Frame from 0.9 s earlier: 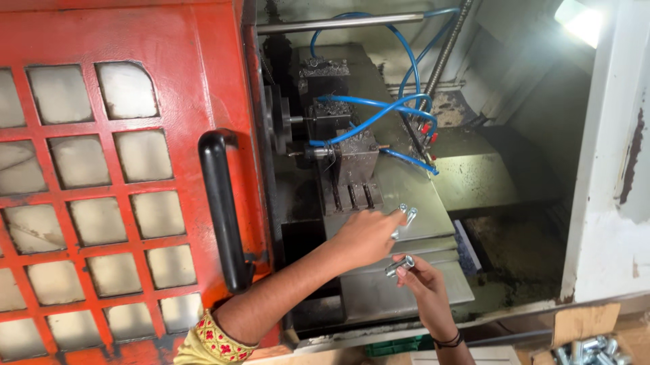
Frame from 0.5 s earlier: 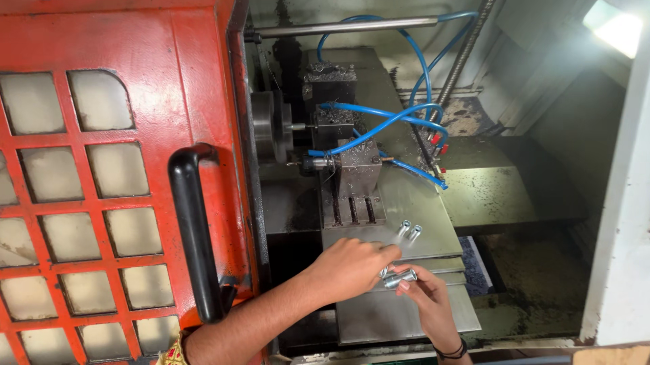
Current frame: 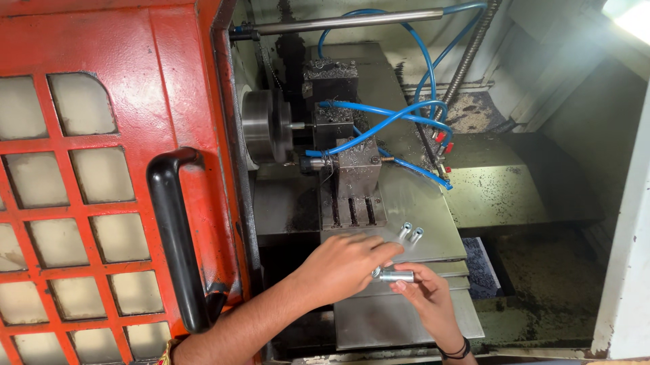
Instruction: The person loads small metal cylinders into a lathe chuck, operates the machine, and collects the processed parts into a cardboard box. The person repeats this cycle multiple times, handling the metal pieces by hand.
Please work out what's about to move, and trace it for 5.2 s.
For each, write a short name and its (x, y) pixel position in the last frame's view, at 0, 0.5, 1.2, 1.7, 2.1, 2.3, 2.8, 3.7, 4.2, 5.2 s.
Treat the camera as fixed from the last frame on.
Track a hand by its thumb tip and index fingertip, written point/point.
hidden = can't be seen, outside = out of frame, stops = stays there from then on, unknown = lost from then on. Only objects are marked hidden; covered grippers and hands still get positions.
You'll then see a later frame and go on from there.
small silver metal cylinder: (397, 276) (399, 278) (383, 267) (331, 216) (306, 126) (306, 116) (298, 129) stops
left hand: (371, 267)/(396, 249) (373, 269)/(395, 249) (344, 254)/(351, 242) (330, 245)/(338, 228) (345, 250)/(343, 235) (352, 252)/(345, 239) (359, 259)/(352, 242) (361, 257)/(354, 240) stops
right hand: (400, 284)/(396, 269) (403, 284)/(397, 270) (388, 275)/(384, 261) (323, 216)/(325, 211) (308, 123)/(305, 120) (312, 115)/(309, 114) (303, 132)/(302, 125) stops

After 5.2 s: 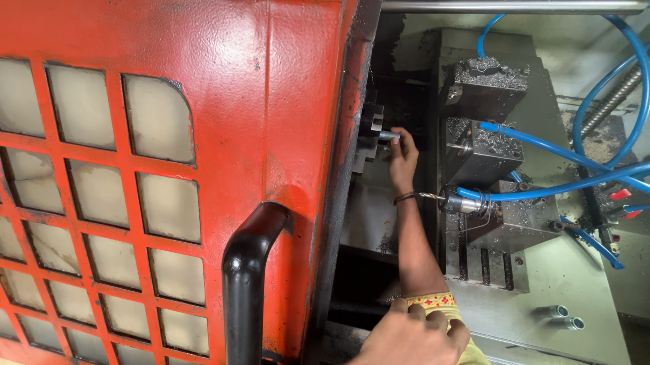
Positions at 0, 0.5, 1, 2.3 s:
small silver metal cylinder: (388, 136) (401, 144) (425, 276) outside
left hand: (444, 349)/(442, 323) (431, 352)/(436, 326) (432, 354)/(459, 339) outside
right hand: (394, 135)/(391, 128) (410, 145)/(410, 139) (436, 299)/(438, 286) outside/(551, 350)

